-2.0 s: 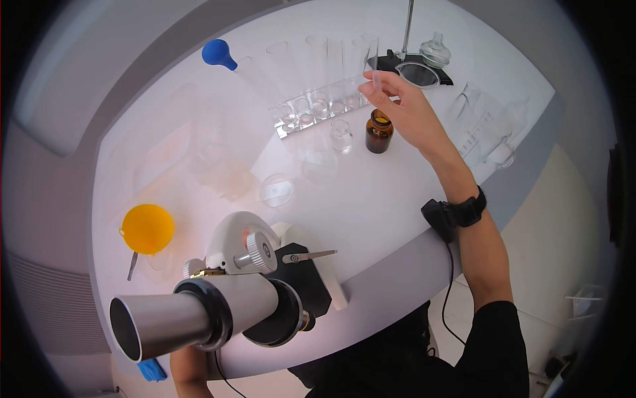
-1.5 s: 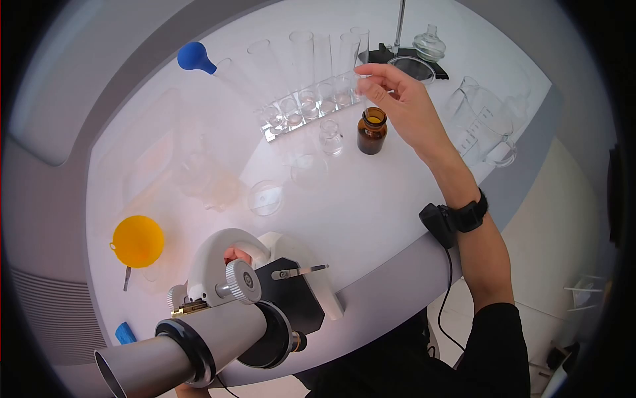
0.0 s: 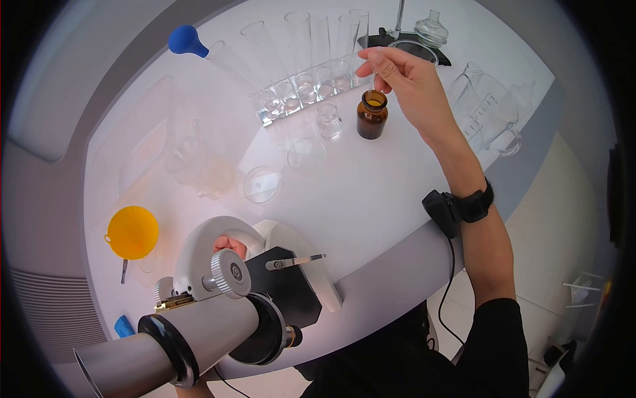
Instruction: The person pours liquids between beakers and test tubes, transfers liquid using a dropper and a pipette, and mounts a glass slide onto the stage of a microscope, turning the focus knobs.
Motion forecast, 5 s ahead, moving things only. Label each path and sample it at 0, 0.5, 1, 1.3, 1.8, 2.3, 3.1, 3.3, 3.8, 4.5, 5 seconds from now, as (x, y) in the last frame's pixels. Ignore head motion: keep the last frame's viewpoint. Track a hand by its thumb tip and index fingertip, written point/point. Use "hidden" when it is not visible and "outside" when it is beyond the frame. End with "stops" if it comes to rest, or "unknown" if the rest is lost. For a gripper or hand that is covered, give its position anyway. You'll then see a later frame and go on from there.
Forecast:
clear plastic dropper: (377, 76) (379, 77) (378, 77) (377, 78) (379, 78) (401, 61) (323, 104) (322, 103) (317, 108) (314, 106) (339, 76)
right hand: (372, 56)/(361, 60) (368, 61)/(368, 71) (371, 59)/(364, 66) (369, 61)/(365, 71) (372, 60)/(368, 69) (418, 28)/(404, 35) (337, 80)/(325, 86) (335, 81)/(322, 86) (329, 88)/(317, 93) (324, 86)/(314, 91) (351, 54)/(337, 60)

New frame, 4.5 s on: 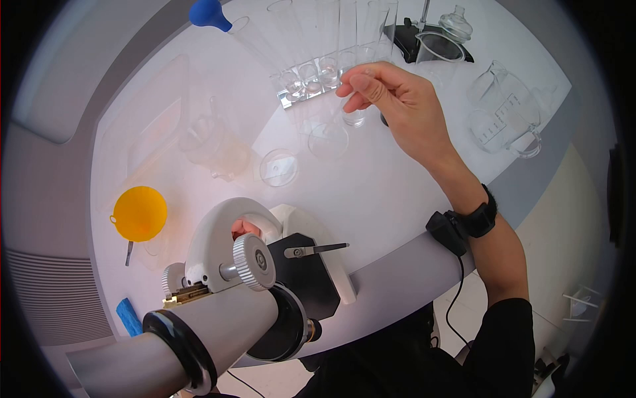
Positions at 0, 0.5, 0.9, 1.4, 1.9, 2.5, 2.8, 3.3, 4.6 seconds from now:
clear plastic dropper: (345, 99) (376, 72) (431, 62) (409, 75) (426, 60) (421, 54) (414, 66) (409, 72) (349, 98)
right hand: (359, 80)/(345, 84) (392, 53)/(375, 55) (459, 37)/(440, 32) (407, 58)/(400, 61) (444, 36)/(430, 37) (458, 32)/(436, 28) (423, 46)/(410, 45) (410, 55)/(404, 61) (365, 77)/(349, 81)

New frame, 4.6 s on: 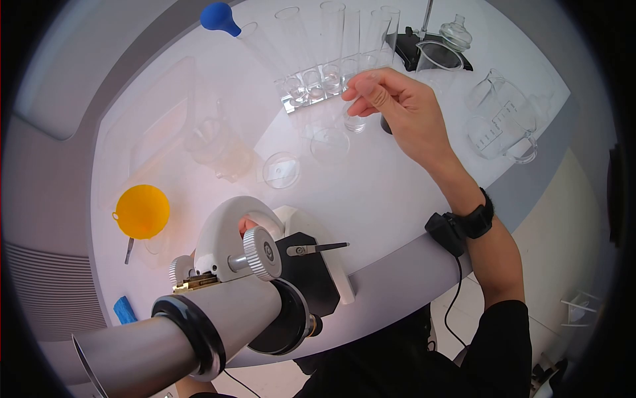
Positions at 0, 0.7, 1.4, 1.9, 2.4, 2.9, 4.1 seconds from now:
clear plastic dropper: (351, 103) (355, 99) (432, 66) (414, 67) (410, 72) (410, 72) hidden
glass microscope slide: (329, 141) (329, 141) (329, 141) (329, 141) (329, 141) (329, 141) (413, 247)
right hand: (365, 82)/(350, 87) (370, 78)/(355, 80) (463, 31)/(445, 33) (418, 50)/(428, 38) (343, 159)/(350, 133) (334, 156)/(343, 131) (427, 254)/(423, 230)

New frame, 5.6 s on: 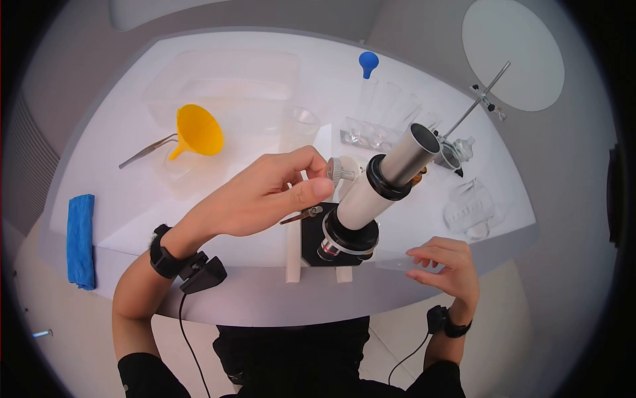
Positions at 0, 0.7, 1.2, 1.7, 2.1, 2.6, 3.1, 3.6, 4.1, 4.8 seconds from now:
glass microscope slide: (397, 265) (377, 265) (376, 264) (376, 262) (375, 259) (374, 256) hidden hidden hidden hidden
left hand: (335, 194)/(319, 189) (339, 258)/(323, 208) (336, 259)/(328, 196) (332, 254)/(325, 204) (324, 238)/(332, 202) (309, 256)/(323, 210) (324, 253)/(313, 208) (292, 241)/(297, 190) (293, 224)/(282, 207) (303, 236)/(284, 217)
right hand: (409, 273)/(413, 254) (391, 274)/(393, 256) (386, 272)/(391, 255) unknown

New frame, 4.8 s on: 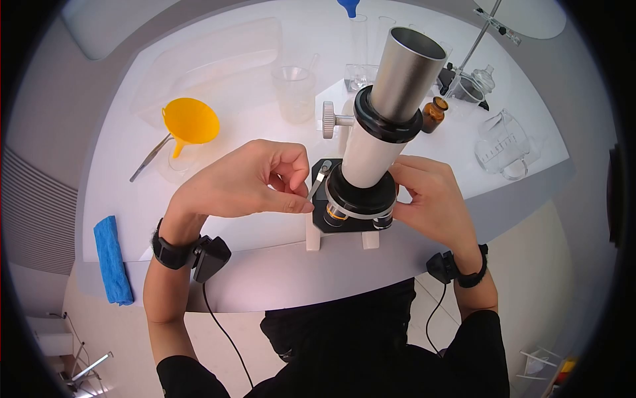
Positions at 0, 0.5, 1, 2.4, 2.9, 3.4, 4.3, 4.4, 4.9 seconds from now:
white and black microscope: (362, 171) (358, 172) (359, 173) (368, 170) (368, 169) (371, 168) (352, 178) (352, 178) (359, 194)
left hand: (311, 207)/(286, 190) (322, 196)/(294, 185) (321, 195)/(294, 185) (323, 198)/(291, 186) (324, 196)/(294, 187) (319, 169)/(293, 178) (307, 204)/(323, 159) (306, 201)/(321, 161) (307, 197)/(329, 159)
right hand: (381, 200)/(378, 180) (379, 199)/(376, 181) (378, 200)/(375, 182) (387, 195)/(396, 186) (371, 231)/(397, 191) (377, 226)/(401, 186) (428, 157)/(426, 124) (428, 140)/(416, 100) (396, 153)/(386, 121)

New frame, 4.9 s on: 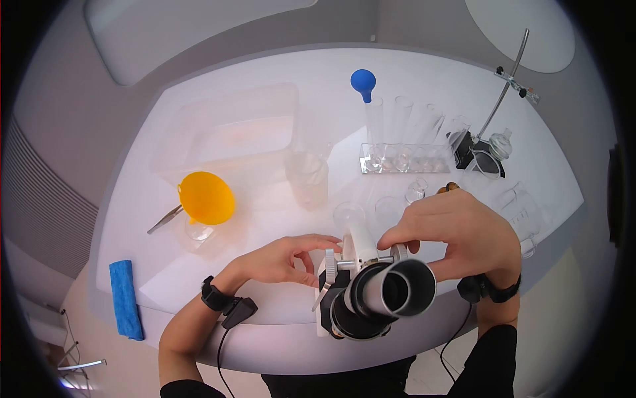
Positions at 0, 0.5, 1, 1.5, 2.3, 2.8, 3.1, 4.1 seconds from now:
right hand: (397, 284)/(393, 250) (396, 280)/(396, 248) (395, 282)/(394, 249) (396, 281)/(393, 250) (412, 336)/(426, 303) (392, 335)/(421, 307) (388, 325)/(409, 294) (366, 329)/(407, 296)

